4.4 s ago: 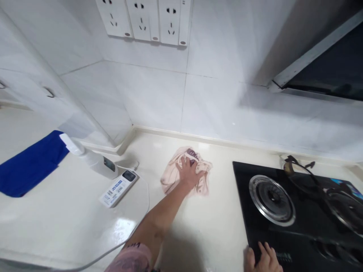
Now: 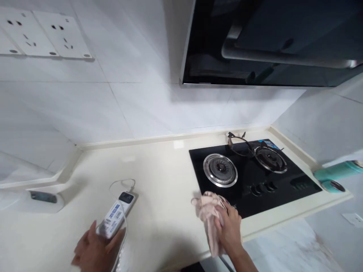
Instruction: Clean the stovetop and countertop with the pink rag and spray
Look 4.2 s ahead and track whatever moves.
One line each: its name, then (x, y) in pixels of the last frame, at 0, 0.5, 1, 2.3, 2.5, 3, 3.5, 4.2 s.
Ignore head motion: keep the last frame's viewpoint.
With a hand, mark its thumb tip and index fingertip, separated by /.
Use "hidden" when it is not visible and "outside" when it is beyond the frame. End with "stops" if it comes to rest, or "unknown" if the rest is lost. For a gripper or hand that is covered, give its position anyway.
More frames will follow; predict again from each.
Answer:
pink rag: (211, 216) (197, 213) (270, 207) (205, 231) (197, 234) outside (193, 237) (175, 172)
white power bank: (117, 214) (117, 214) (117, 214) (121, 215) (114, 220) (67, 235) (63, 239) (63, 239)
right hand: (216, 216)/(213, 208) (188, 221)/(186, 213) (270, 211)/(268, 205) (218, 254)/(212, 247) (206, 259)/(197, 252) outside (203, 256)/(199, 247) (170, 167)/(173, 161)

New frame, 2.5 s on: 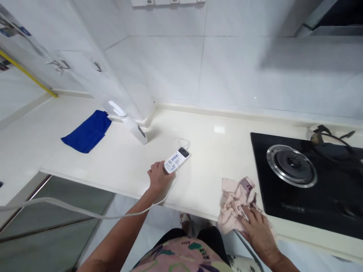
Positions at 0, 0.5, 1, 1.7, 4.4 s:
pink rag: (238, 205) (160, 188) (234, 205) (228, 146) (267, 193)
white power bank: (176, 160) (150, 156) (148, 157) (148, 157) (203, 160)
left hand: (170, 172)/(165, 163) (145, 168)/(135, 160) (144, 179)/(140, 175) (148, 183)/(146, 181) (201, 163)/(192, 157)
right hand: (243, 226)/(234, 217) (158, 206)/(151, 200) (242, 223)/(239, 215) (225, 139)/(227, 135) (253, 199)/(254, 183)

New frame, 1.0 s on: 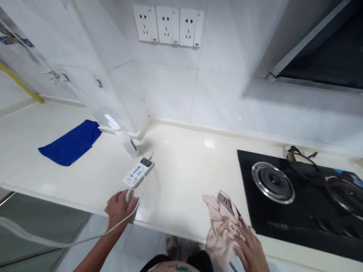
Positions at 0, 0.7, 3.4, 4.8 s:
pink rag: (225, 225) (218, 162) (255, 211) (299, 229)
white power bank: (139, 172) (139, 172) (195, 176) hidden
left hand: (132, 198)/(128, 192) (136, 201)/(134, 200) (193, 179)/(184, 173) unknown
right hand: (233, 246)/(230, 236) (215, 156)/(218, 152) (243, 218)/(243, 201) (290, 228)/(288, 223)

